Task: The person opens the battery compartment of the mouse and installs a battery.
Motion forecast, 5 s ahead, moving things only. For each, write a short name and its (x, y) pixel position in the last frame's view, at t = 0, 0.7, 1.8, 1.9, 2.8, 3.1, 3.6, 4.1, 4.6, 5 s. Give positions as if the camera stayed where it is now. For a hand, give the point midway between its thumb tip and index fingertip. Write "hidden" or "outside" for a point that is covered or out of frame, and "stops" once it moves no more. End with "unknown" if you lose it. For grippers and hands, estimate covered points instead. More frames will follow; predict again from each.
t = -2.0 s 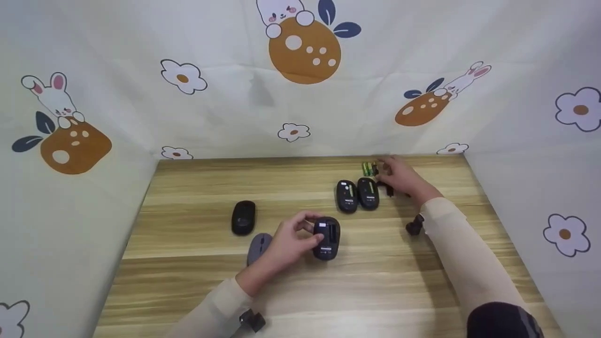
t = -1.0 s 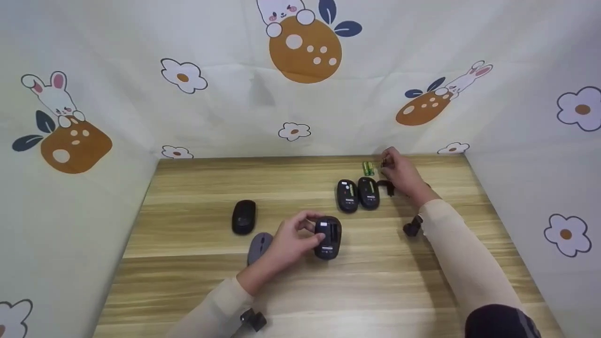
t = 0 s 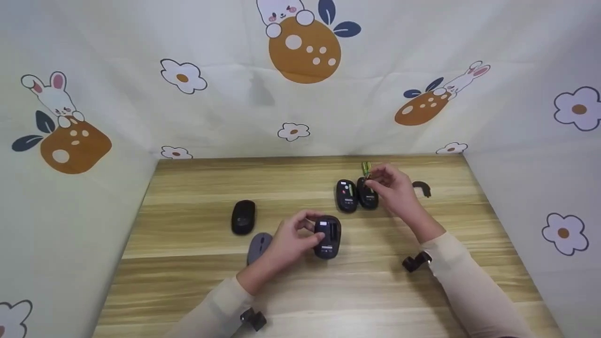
black wireless mouse: (327, 237) (328, 236) (328, 236) (328, 236) (329, 236) (329, 235) (328, 234) (328, 228) (325, 215) (323, 206)
black and gold battery: (368, 179) (348, 201) (334, 227) (334, 227) (336, 231) (335, 229) (333, 227) (334, 221) (330, 206) (329, 199)
left hand: (319, 228) (320, 229) (321, 229) (321, 228) (323, 228) (322, 227) (320, 225) (322, 223) (318, 217) (316, 209)
right hand: (364, 181) (345, 203) (330, 229) (330, 229) (330, 224) (328, 224) (327, 236) (327, 231) (325, 217) (322, 210)

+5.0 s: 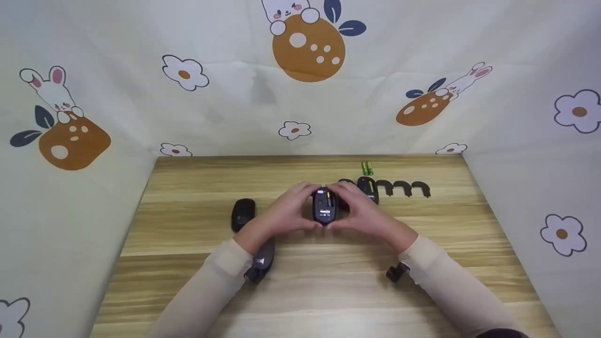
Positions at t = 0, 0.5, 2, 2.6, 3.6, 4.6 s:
left hand: (316, 208) (319, 202) (319, 203) (315, 202) (270, 234) (256, 256)
right hand: (323, 209) (322, 201) (322, 203) (326, 202) (297, 244) (265, 255)

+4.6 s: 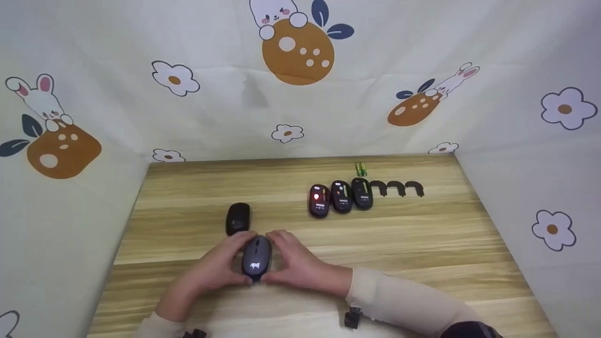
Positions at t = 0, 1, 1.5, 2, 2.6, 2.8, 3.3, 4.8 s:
gray wireless mouse: (256, 257) (276, 254) (294, 250) (307, 246) (314, 242) (313, 241) (318, 236) (318, 235)
left hand: (251, 260) (273, 256) (289, 252) (304, 247) (311, 244) (310, 243) (314, 239) (312, 229)
right hand: (261, 258) (274, 256) (291, 252) (306, 247) (314, 243) (314, 245) (317, 243) (319, 230)

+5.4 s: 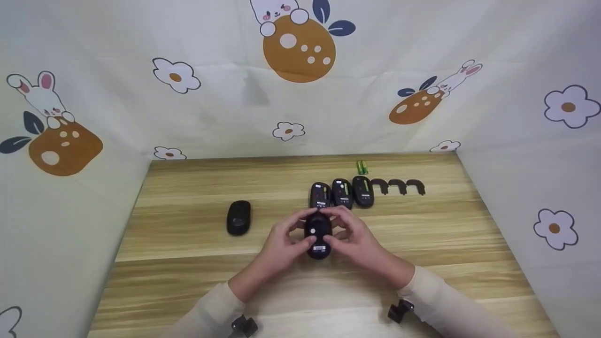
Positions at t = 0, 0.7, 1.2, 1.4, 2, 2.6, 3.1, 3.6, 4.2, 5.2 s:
dark mouse battery cover: (318, 221) (320, 224) (326, 217) (331, 213) (347, 205) (360, 203) (380, 200) (401, 192) (427, 183) (433, 182)
right hand: (317, 229) (318, 231) (324, 221) (328, 217) (346, 209) (359, 207) (379, 203) (402, 195) (428, 185) (434, 185)

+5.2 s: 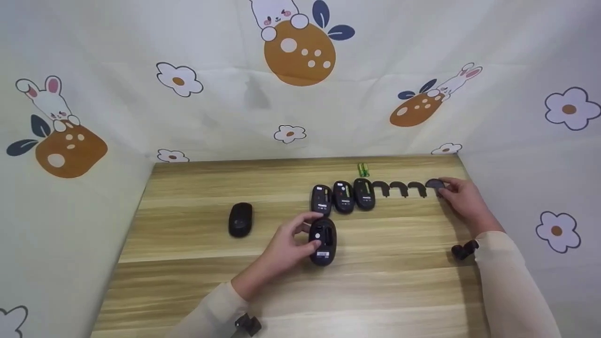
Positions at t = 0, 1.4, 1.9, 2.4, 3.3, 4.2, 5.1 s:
green battery: (365, 170) (365, 170) (365, 170) (365, 169) (369, 162) (351, 191) (331, 219)
right hand: (435, 187) (423, 176) (378, 168) (361, 169) (365, 162) (348, 189) (328, 220)

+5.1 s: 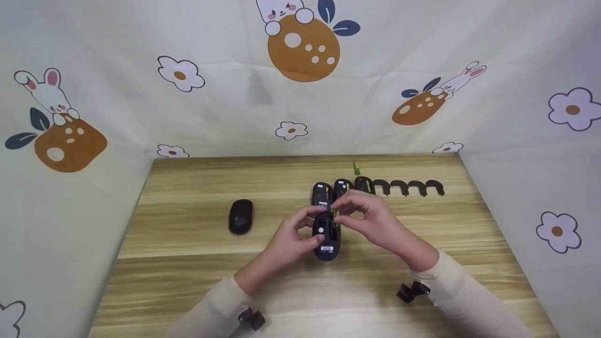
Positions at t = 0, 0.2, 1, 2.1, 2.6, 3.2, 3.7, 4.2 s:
gray wireless mouse: (326, 237) (327, 237) (327, 235) (328, 236) (323, 229) (317, 224) (309, 214) (302, 204)
green battery: (334, 217) (333, 219) (333, 228) (335, 230) (328, 222) (322, 216) (313, 205) (307, 196)
left hand: (321, 226) (322, 227) (322, 226) (325, 227) (317, 218) (311, 223) (303, 216) (297, 207)
right hand: (329, 218) (327, 221) (326, 223) (328, 223) (322, 226) (317, 226) (309, 216) (303, 206)

